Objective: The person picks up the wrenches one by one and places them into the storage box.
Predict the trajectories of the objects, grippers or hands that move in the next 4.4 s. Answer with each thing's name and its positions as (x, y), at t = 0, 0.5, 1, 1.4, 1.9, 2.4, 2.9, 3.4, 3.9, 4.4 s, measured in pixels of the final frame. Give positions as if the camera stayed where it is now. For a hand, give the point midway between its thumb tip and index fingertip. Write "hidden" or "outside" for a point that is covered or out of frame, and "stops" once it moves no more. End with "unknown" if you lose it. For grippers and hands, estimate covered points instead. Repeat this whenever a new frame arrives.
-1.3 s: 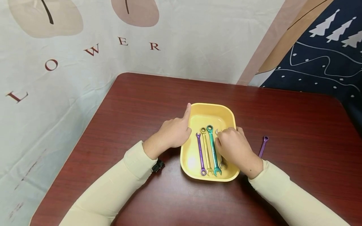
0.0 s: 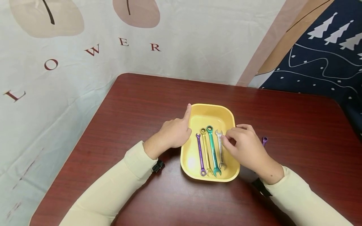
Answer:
right hand: (222, 142) (236, 143) (252, 144) (259, 146) (260, 152) (258, 156) (256, 155) stops

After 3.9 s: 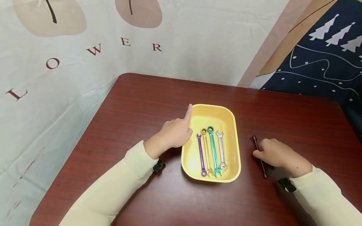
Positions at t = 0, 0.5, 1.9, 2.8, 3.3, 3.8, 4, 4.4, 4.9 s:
long purple combination wrench: (260, 156) (261, 156) (246, 144) (221, 141) (212, 145) (205, 149) (204, 150) (200, 151) (198, 152)
right hand: (256, 156) (256, 154) (242, 141) (218, 141) (209, 143) (202, 146) (200, 148) (197, 150) (196, 151)

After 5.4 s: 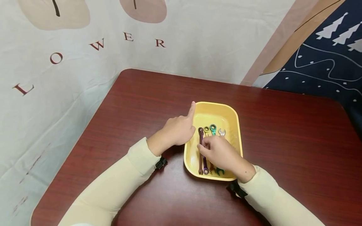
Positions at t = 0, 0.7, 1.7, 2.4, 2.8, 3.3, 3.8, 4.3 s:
right hand: (197, 151) (196, 156) (198, 161) (194, 160) (194, 160) (194, 159) (194, 158) (193, 155)

